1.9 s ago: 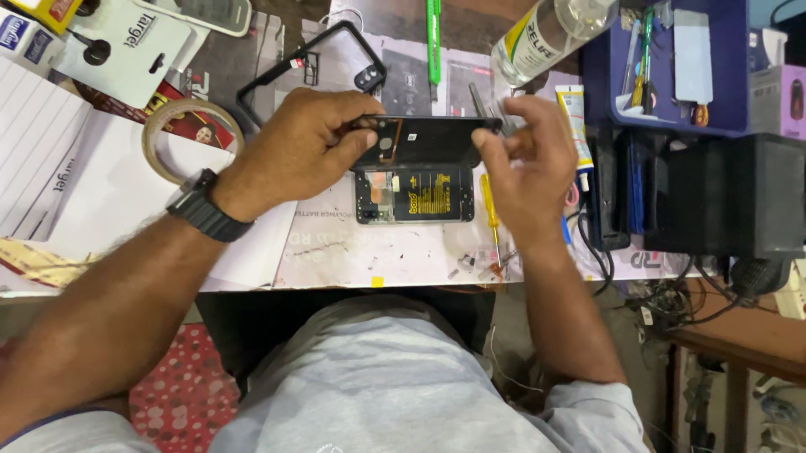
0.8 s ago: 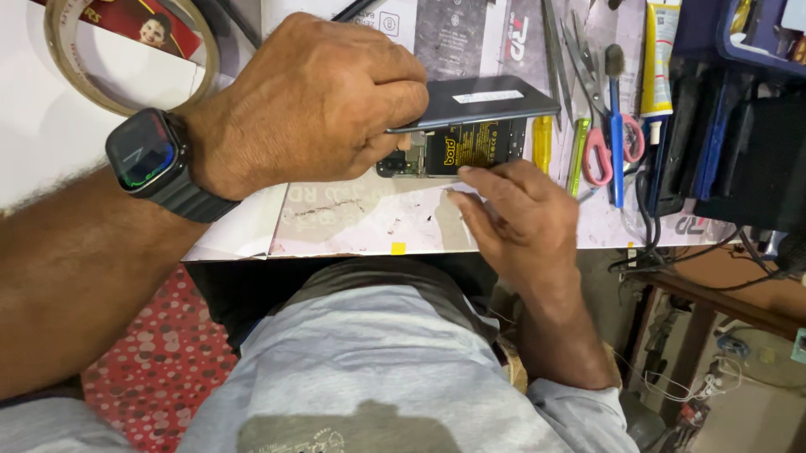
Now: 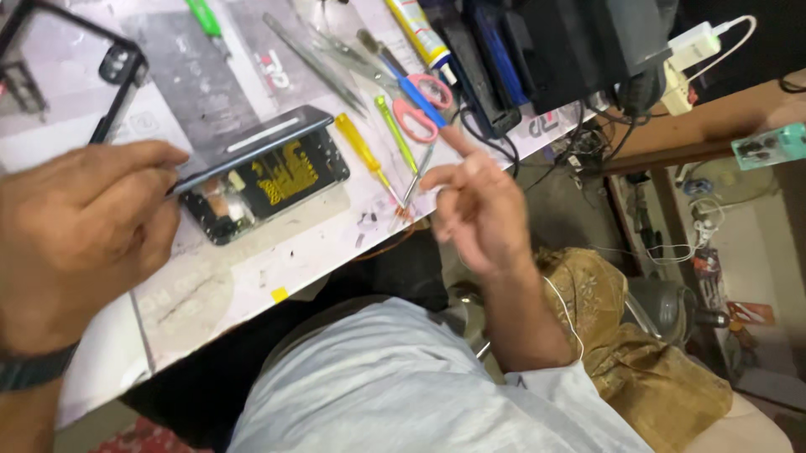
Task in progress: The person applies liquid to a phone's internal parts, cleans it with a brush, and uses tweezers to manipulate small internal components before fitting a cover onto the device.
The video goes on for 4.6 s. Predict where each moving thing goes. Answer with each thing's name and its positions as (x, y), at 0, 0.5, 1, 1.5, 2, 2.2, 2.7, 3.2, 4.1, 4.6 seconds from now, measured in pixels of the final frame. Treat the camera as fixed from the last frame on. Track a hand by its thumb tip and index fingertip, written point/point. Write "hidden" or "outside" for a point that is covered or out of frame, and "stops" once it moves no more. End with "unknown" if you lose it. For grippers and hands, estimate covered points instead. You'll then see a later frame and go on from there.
blue-grey phone back cover: (252, 147) (232, 143) (228, 137) (207, 120) (226, 123) (222, 127) (240, 130) (219, 134) (210, 138) (231, 169)
metal tweezers: (315, 63) (315, 63) (315, 63) (315, 63) (315, 63) (315, 63) (303, 61) (280, 139) (260, 132) (290, 179)
left hand: (166, 180)/(168, 175) (156, 171)/(152, 154) (182, 160)/(170, 143) (141, 149)/(136, 127) (149, 154)/(151, 139) (145, 157)/(147, 142) (162, 156)/(168, 145) (149, 159)/(145, 146) (155, 162)/(150, 145) (186, 210)/(164, 191)
right hand: (465, 168)/(440, 134) (275, 227)/(264, 180) (497, 114)/(531, 78) (233, 193)/(221, 123) (318, 163)/(313, 132) (390, 155)/(391, 115) (331, 81)/(318, 50) (283, 147)/(286, 116) (255, 139)/(260, 114) (275, 183)/(281, 166)

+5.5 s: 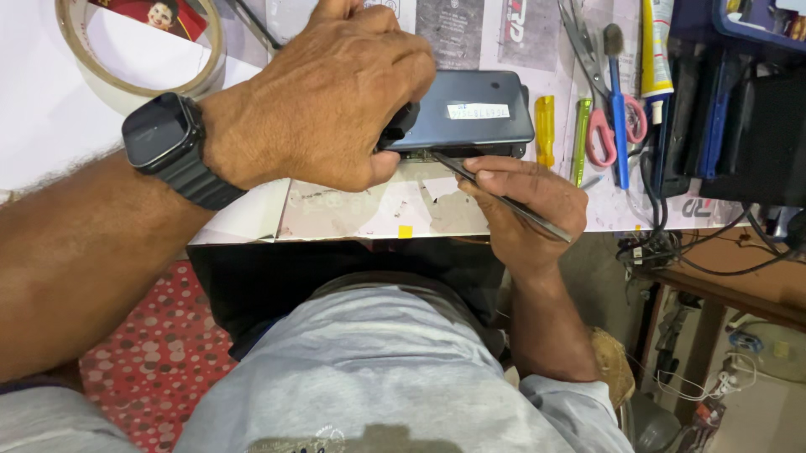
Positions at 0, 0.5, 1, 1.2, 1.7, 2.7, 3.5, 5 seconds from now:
blue-grey phone back cover: (456, 109) (454, 111) (459, 113) (462, 111) (468, 103) (460, 73) (460, 77) (465, 73)
opened phone body with battery: (451, 152) (451, 152) (451, 152) (451, 152) (451, 152) (467, 106) stops
metal tweezers: (501, 198) (498, 200) (530, 195) (533, 193) (516, 199) (558, 172) (611, 168) (535, 156)
yellow screwdriver: (545, 141) (545, 141) (545, 141) (545, 141) (545, 141) (549, 104) (557, 120) (558, 128)
lime-green screwdriver: (581, 145) (581, 145) (581, 145) (581, 145) (581, 145) (581, 145) (582, 98) (567, 106)
left hand: (386, 154)/(394, 102) (383, 156)/(412, 89) (379, 158)/(402, 102) (388, 160)/(413, 95) (388, 147)/(417, 88) (392, 139)/(419, 54) (386, 150)/(407, 63) (398, 161)/(412, 63)
right hand: (465, 184)/(486, 178) (459, 189)/(480, 184) (496, 190)/(511, 177) (505, 191)/(519, 177) (497, 204)/(497, 152) (511, 200)/(492, 161) (545, 175)/(548, 153) (493, 148)/(498, 138)

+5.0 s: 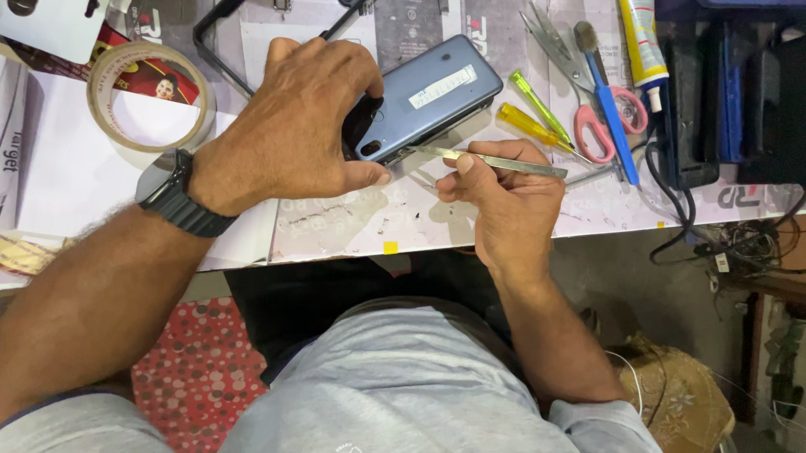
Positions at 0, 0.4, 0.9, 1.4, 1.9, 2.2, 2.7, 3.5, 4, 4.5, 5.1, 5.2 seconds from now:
blue-grey phone back cover: (424, 97) (424, 97) (426, 98) (424, 97) (425, 99) (424, 99) (425, 98) (424, 96) (426, 96) (426, 93) (437, 93) (440, 92)
left hand: (379, 184)/(374, 97) (379, 183)/(375, 100) (379, 182)/(374, 99) (378, 183)/(374, 102) (380, 183)/(374, 103) (379, 182)/(373, 105) (378, 182)/(374, 103) (373, 161)/(369, 79) (373, 163)/(364, 72) (383, 167)/(366, 46) (394, 162)/(375, 58) (394, 160)/(376, 60)

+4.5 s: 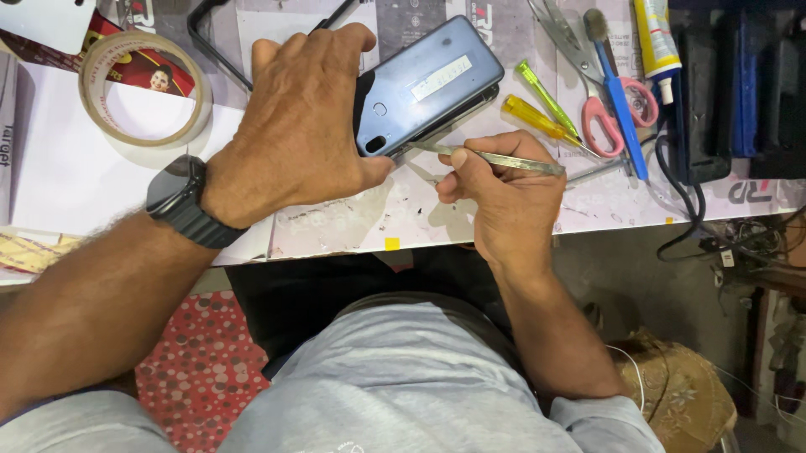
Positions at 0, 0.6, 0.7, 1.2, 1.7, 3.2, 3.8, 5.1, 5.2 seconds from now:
blue-grey phone back cover: (427, 86) (439, 86) (442, 84) (442, 78) (441, 82) (426, 90) (410, 89) (397, 67) (396, 63)
left hand: (383, 162)/(365, 37) (394, 157)/(375, 49) (394, 154)/(376, 50) (393, 152)/(374, 30) (388, 153)/(374, 67) (365, 170)/(359, 114) (359, 174)/(353, 125) (356, 154)/(354, 146) (353, 147)/(351, 141)

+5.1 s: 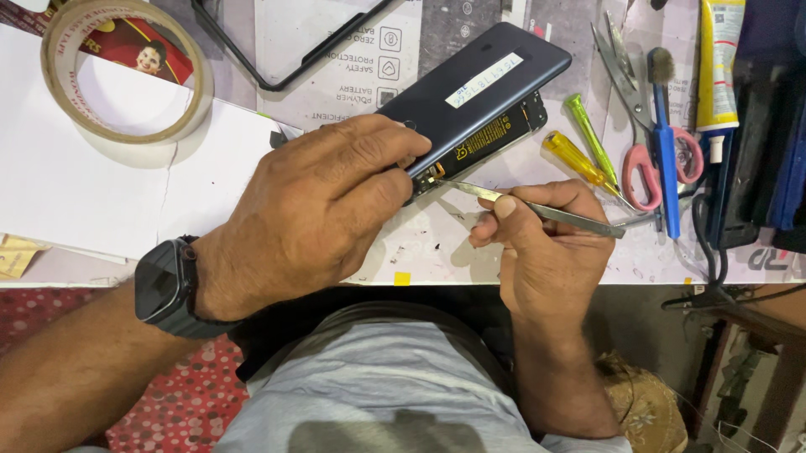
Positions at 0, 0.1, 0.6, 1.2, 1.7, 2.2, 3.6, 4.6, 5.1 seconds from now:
left hand: (396, 189)/(397, 181) (396, 183)/(397, 178) (394, 185)/(397, 176) (399, 214)/(397, 190) (401, 209)/(409, 183) (416, 216)/(420, 178) (415, 201)/(413, 176) stops
right hand: (507, 201)/(522, 200) (507, 201)/(522, 200) (504, 205)/(521, 200) (504, 203)/(519, 200) (507, 193)/(520, 194) (510, 193)/(523, 194) (505, 188)/(516, 185) stops

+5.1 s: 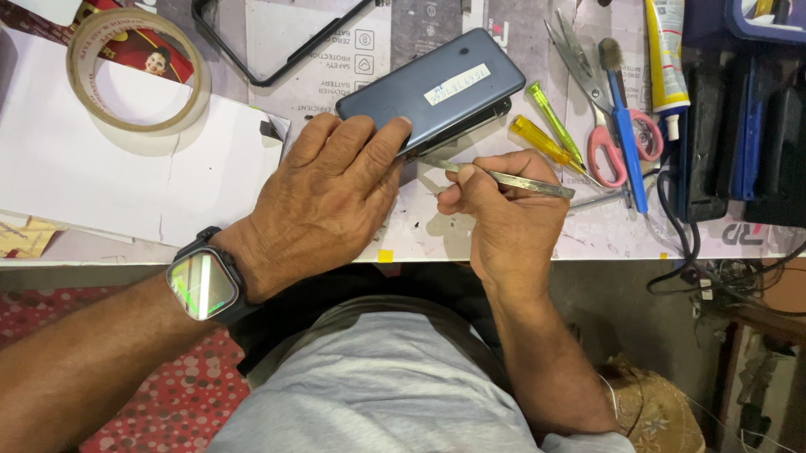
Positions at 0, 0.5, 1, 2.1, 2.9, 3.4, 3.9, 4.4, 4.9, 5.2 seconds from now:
metal tweezers: (495, 176) (494, 177) (494, 178) (500, 180) (499, 180) (500, 182) (502, 179) (500, 183) (530, 193) (591, 217)
left hand: (394, 181)/(388, 161) (397, 189)/(398, 161) (395, 190)/(399, 160) (394, 188)/(400, 160) (393, 188)/(399, 160) (391, 189)/(397, 161) (389, 191)/(400, 157) (389, 186)/(397, 155) (381, 194)/(394, 170) (377, 193)/(386, 174)
right hand: (470, 166)/(482, 164) (467, 167)/(479, 166) (468, 167)/(477, 168) (480, 172)/(492, 168) (479, 173)/(491, 169) (480, 173)/(491, 170) (484, 173)/(495, 169) (481, 174)/(495, 172) (513, 186)/(527, 179) (563, 204)/(597, 200)

